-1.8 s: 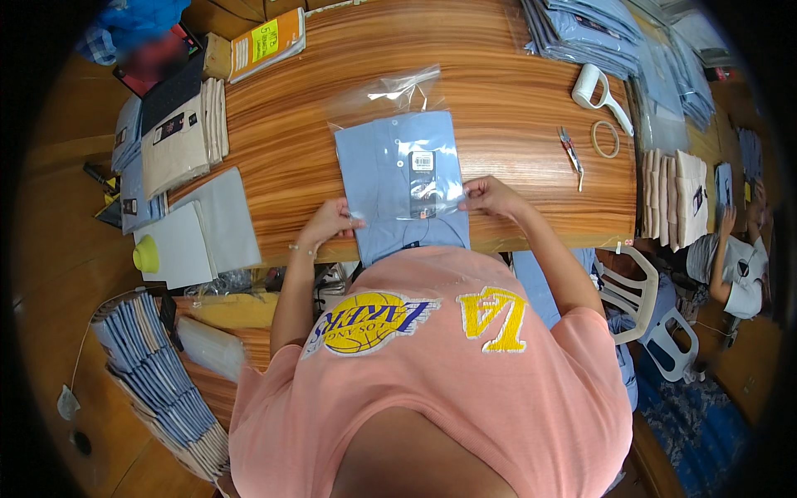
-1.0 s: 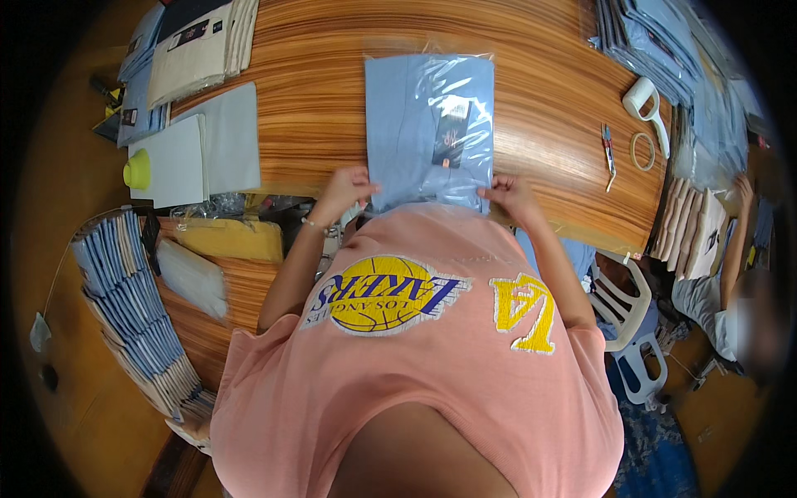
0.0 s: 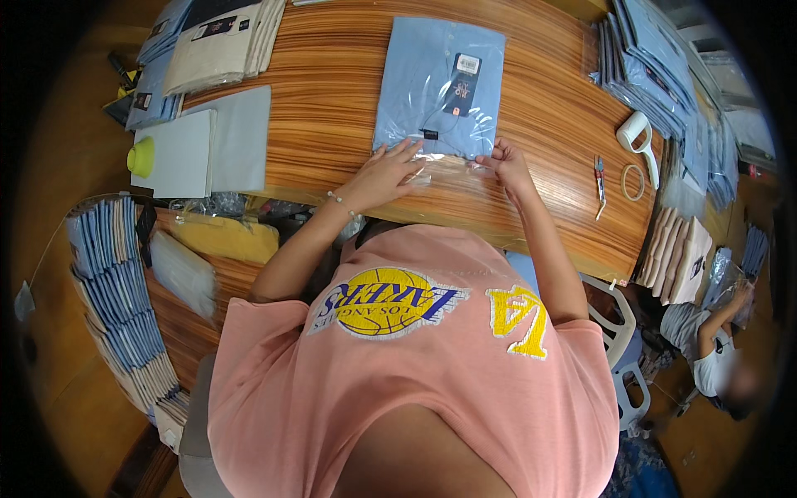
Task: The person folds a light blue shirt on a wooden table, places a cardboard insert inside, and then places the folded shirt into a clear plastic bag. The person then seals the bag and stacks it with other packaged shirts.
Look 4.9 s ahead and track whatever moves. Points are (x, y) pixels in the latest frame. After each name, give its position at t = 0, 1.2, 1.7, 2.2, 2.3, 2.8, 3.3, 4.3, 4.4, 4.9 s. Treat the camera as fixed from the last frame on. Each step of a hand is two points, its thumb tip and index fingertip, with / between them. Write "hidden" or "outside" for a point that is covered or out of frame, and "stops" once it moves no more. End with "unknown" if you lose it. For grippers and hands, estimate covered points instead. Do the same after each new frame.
folded light blue shirt: (440, 87) (465, 83) (467, 83) (439, 139) (439, 152) (447, 161) stops
clear plastic bag: (438, 97) (461, 93) (460, 98) (424, 143) (427, 154) (432, 160) stops
left hand: (410, 191)/(425, 155) (447, 141)/(457, 140) (439, 177)/(446, 168) (378, 143)/(368, 149) (372, 138)/(360, 145) (392, 165)/(384, 168) (396, 194)/(397, 183) (410, 197)/(415, 175) (408, 197)/(416, 178) (398, 196)/(399, 188)
right hand: (477, 157)/(479, 144) (510, 125)/(528, 105) (459, 143)/(457, 131) (502, 144)/(515, 127) (501, 175)/(519, 158) (454, 184)/(455, 158) stops

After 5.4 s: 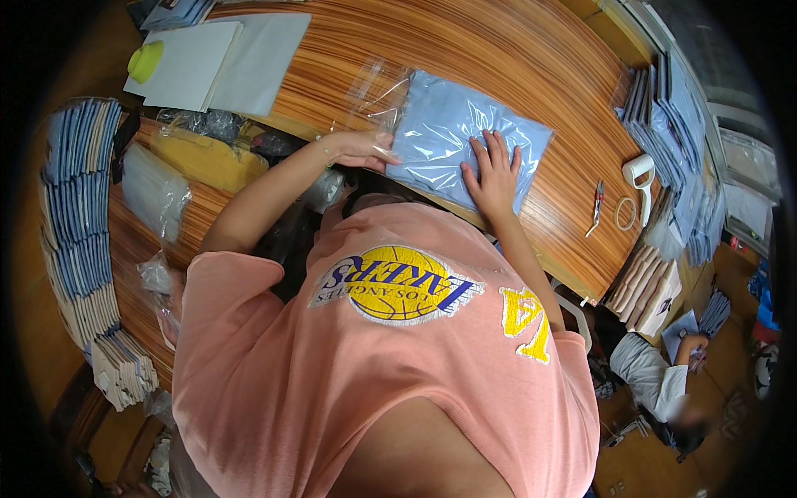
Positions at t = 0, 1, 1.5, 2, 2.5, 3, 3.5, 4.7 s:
folded light blue shirt: (468, 143) (463, 140) (467, 139) (463, 143) (463, 145) (463, 140) (462, 136) (530, 97)
clear plastic bag: (455, 137) (450, 135) (454, 133) (454, 138) (451, 139) (452, 134) (450, 130) (514, 106)
left hand: (401, 164)/(409, 154) (390, 130)/(390, 142) (412, 107)/(408, 107) (414, 103)/(414, 104) (423, 103)/(431, 94) (428, 88)/(436, 77) (397, 115)/(396, 111) (467, 183)/(482, 171)

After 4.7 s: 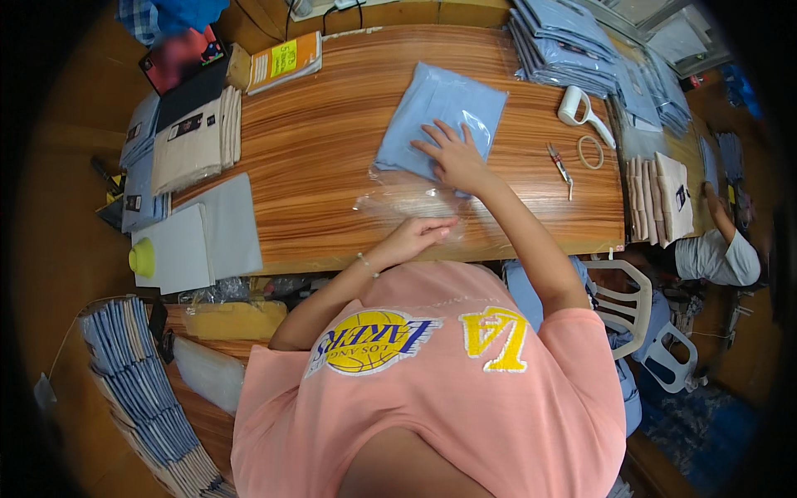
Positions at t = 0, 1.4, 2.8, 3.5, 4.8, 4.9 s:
folded light blue shirt: (442, 127) (451, 113) (444, 112) (442, 122) stops
clear plastic bag: (436, 144) (450, 129) (440, 129) (439, 139) stops
left hand: (441, 232)/(448, 214) (443, 176)/(445, 165) (444, 204)/(434, 174) (382, 212)/(380, 201) (369, 169)/(374, 161) (374, 167)/(380, 160)
right hand: (438, 166)/(418, 142) (457, 158)/(448, 143) (443, 162)/(435, 145) (419, 216)/(407, 197) (538, 295)/(546, 284) (522, 238)/(524, 224)

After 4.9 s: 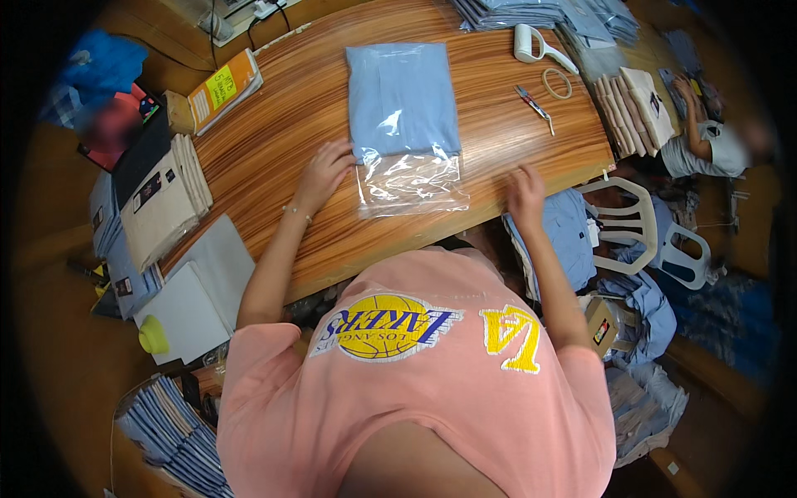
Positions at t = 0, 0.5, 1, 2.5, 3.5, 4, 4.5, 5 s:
folded light blue shirt: (402, 101) (398, 103) (395, 117) (393, 115) (397, 113) (397, 113) (394, 93) (405, 140)
clear plastic bag: (403, 121) (400, 121) (397, 133) (393, 115) (397, 113) (397, 113) (394, 93) (405, 140)
left hand: (348, 166)/(352, 157) (349, 177)/(351, 168) (364, 199)/(365, 191) (344, 146)/(341, 147) (345, 150)/(340, 133) (332, 160)/(322, 139) (338, 142)/(335, 117) (334, 92)/(311, 84)
right hand: (515, 185)/(513, 171) (462, 167)/(454, 157) (459, 186)/(456, 178) (444, 124)/(447, 127) (440, 135)/(441, 116) (445, 139)/(450, 115) (448, 129)/(448, 115) (410, 62)/(410, 45)

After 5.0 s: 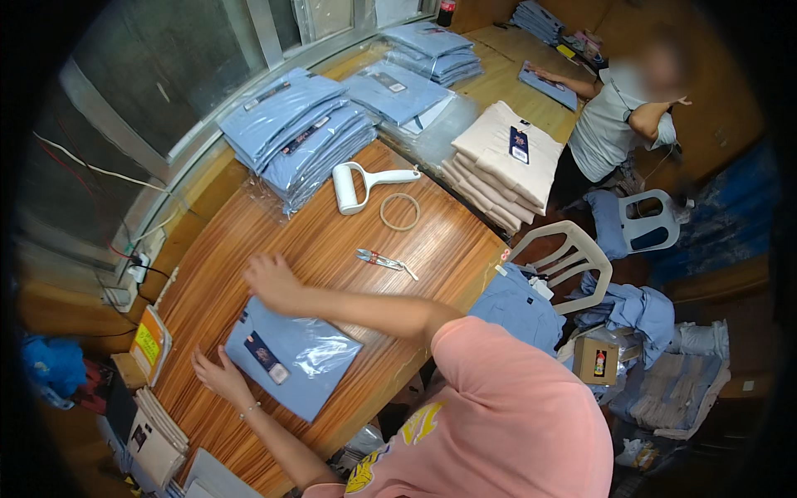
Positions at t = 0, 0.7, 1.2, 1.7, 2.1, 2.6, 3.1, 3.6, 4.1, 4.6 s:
folded light blue shirt: (293, 356) (289, 341) (298, 341) (285, 346) (290, 351) (290, 351) (290, 351) (289, 342) stops
clear plastic bag: (293, 356) (289, 341) (298, 341) (285, 346) (290, 351) (290, 351) (290, 351) (289, 342) stops
left hand: (216, 349)/(197, 347) (264, 320)/(243, 311) (264, 322)/(247, 311) (222, 335)/(205, 328) (226, 436)/(212, 437) (226, 435)/(212, 435) (229, 434)/(213, 434) (256, 337)/(236, 334) unknown
right hand: (253, 292)/(246, 273) (260, 324)/(249, 302) (265, 321)/(253, 300) (246, 301)/(232, 262) (639, 244)/(707, 233) (723, 413)/(698, 464) (359, 320)/(346, 296) (253, 341)/(241, 318) (261, 340)/(249, 319) (265, 337)/(255, 316)

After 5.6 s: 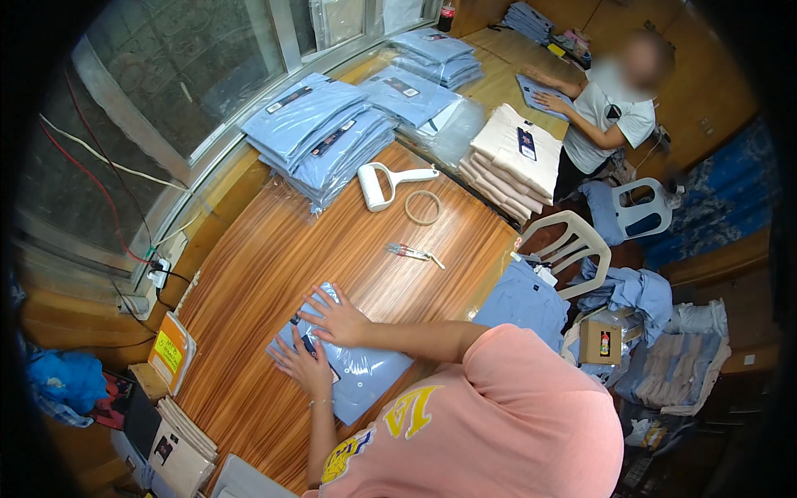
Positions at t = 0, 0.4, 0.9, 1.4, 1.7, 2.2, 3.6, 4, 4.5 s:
folded light blue shirt: (340, 352) (340, 353) (338, 354) (339, 353) (343, 351) (339, 378) (341, 376) (344, 372) (337, 321)
clear plastic bag: (340, 352) (340, 353) (338, 354) (339, 353) (343, 351) (339, 378) (341, 376) (344, 372) (337, 321)
left hand: (316, 341)/(292, 327) (316, 340)/(293, 327) (316, 342)/(293, 329) (312, 339)/(291, 326) (291, 331)/(279, 323) (294, 388)/(302, 374) unknown
right hand: (315, 335)/(302, 314) (316, 333)/(303, 311) (316, 335)/(302, 314) (314, 332)/(301, 310) (320, 301)/(307, 282) (348, 326)/(332, 317) (366, 322)/(354, 341) (367, 315)/(356, 335) (344, 287)/(321, 269)

